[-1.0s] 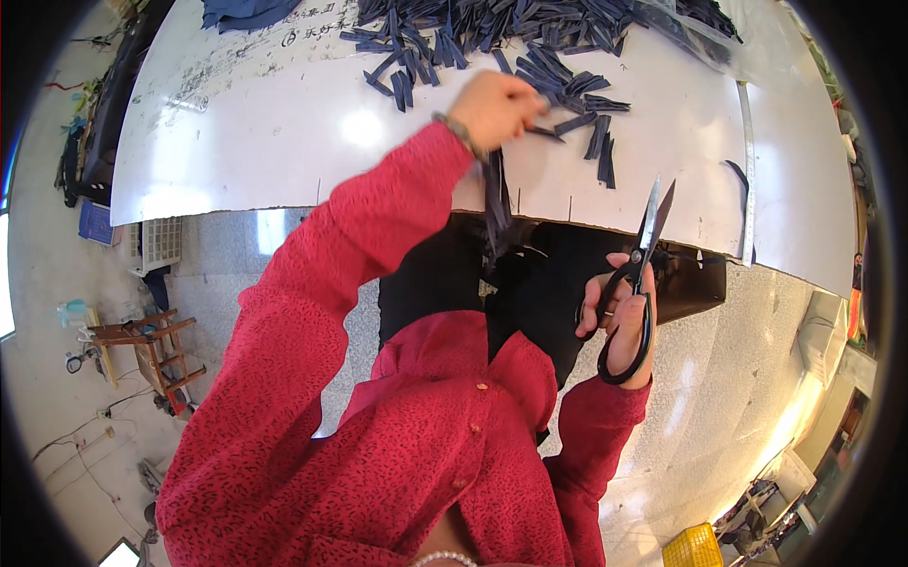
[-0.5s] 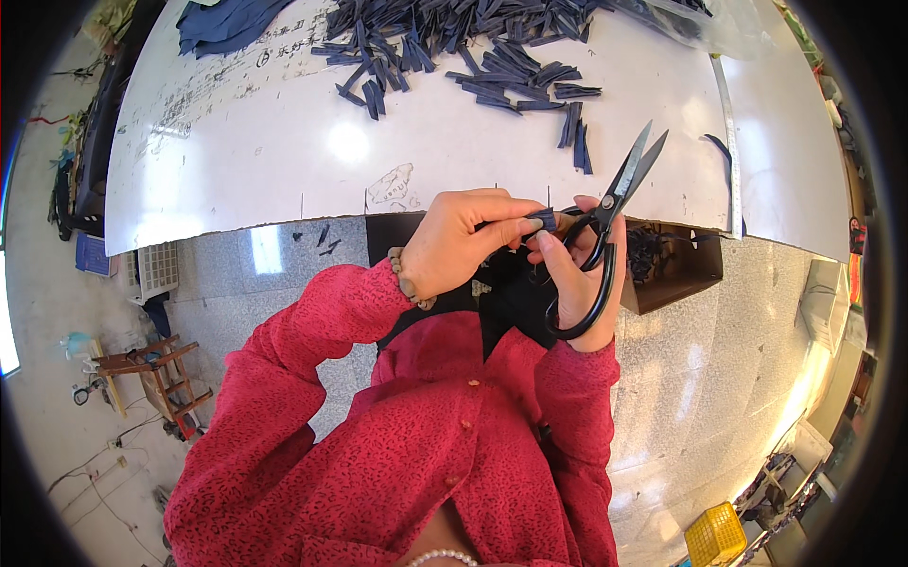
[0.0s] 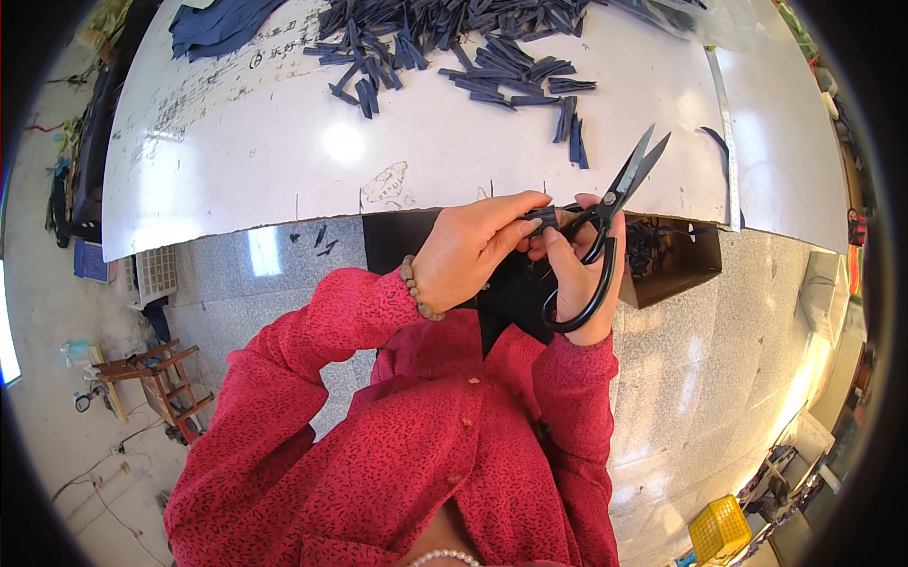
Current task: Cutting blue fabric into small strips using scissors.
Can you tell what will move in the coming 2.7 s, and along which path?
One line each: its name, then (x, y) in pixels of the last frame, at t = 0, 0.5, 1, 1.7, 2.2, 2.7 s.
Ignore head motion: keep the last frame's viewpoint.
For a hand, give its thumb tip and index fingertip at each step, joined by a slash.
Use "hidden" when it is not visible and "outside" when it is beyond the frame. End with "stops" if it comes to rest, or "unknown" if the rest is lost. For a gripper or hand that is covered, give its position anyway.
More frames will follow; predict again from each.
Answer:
black-handled scissors: (607, 213) (606, 215) (612, 211) (598, 213) (608, 217) (633, 224)
left hand: (528, 229)/(545, 204) (523, 220)/(518, 217) (515, 229)/(511, 222) (522, 230)/(521, 224) (522, 236)/(526, 231) (503, 241)/(504, 236)
right hand: (552, 229)/(580, 200) (551, 231)/(589, 202) (552, 231)/(591, 197) (542, 235)/(576, 201) (546, 243)/(582, 204) (568, 231)/(609, 202)

